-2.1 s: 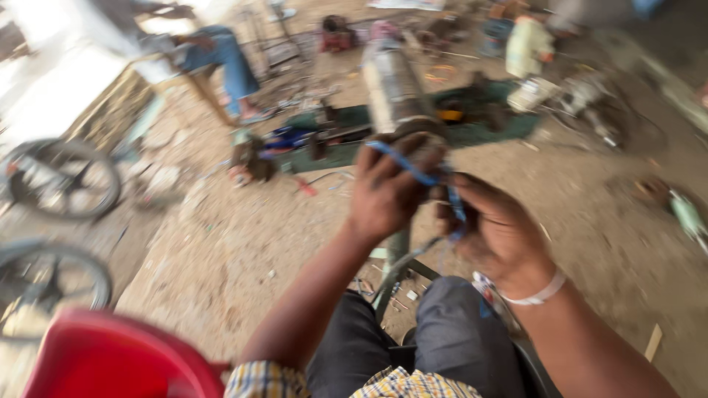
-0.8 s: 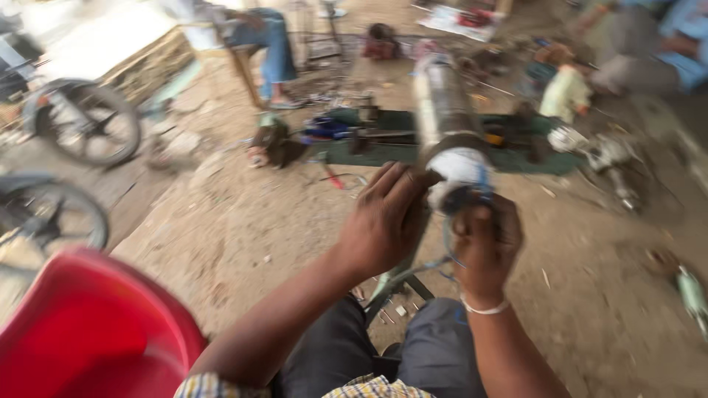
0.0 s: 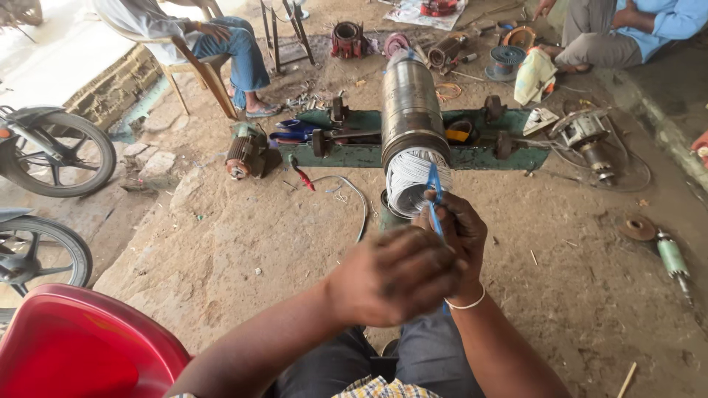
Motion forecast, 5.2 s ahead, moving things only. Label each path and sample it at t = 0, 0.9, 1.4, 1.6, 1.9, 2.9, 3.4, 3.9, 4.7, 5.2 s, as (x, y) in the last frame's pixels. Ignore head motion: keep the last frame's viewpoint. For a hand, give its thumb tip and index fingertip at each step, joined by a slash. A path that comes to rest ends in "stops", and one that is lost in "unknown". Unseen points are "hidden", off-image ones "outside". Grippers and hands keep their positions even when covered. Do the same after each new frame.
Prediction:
blue plastic tying ribbon: (435, 206) (466, 242) (456, 248) (458, 254) (466, 248) (473, 206) (494, 235) (511, 261) (429, 200) (423, 196)
right hand: (441, 210)/(432, 192) (485, 164)/(476, 176) (481, 176)/(470, 178) (481, 177)/(471, 177) (480, 182)/(475, 172) (500, 225)/(495, 237) (444, 184)/(456, 196) (464, 199)/(483, 210) (481, 226)/(494, 244) (482, 212)/(469, 189)

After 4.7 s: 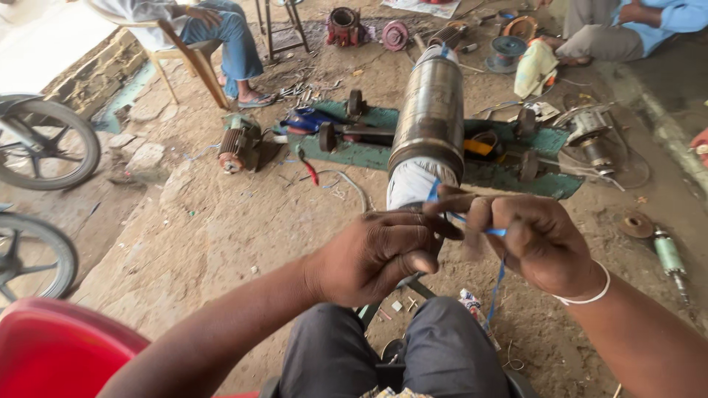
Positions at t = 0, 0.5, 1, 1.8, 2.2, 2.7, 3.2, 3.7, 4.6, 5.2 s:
blue plastic tying ribbon: (454, 217) (448, 213) (443, 198) (452, 198) (457, 198) (457, 198) (457, 198) (457, 198) (501, 233) (427, 262)
blue-handled scissors: (319, 124) (319, 124) (319, 124) hidden hidden (316, 121) (326, 224) (358, 342) (471, 348) (480, 313)
left hand: (434, 266)/(427, 264) (423, 265)/(410, 277) (404, 272)/(415, 235) unknown
right hand: (508, 243)/(517, 259) (508, 228)/(494, 202) (558, 207)/(530, 188) outside (486, 383)/(486, 372) (476, 335)/(481, 329) (466, 332)/(461, 324) (394, 376)/(364, 362) (469, 388)/(459, 357) (476, 359)/(461, 326)

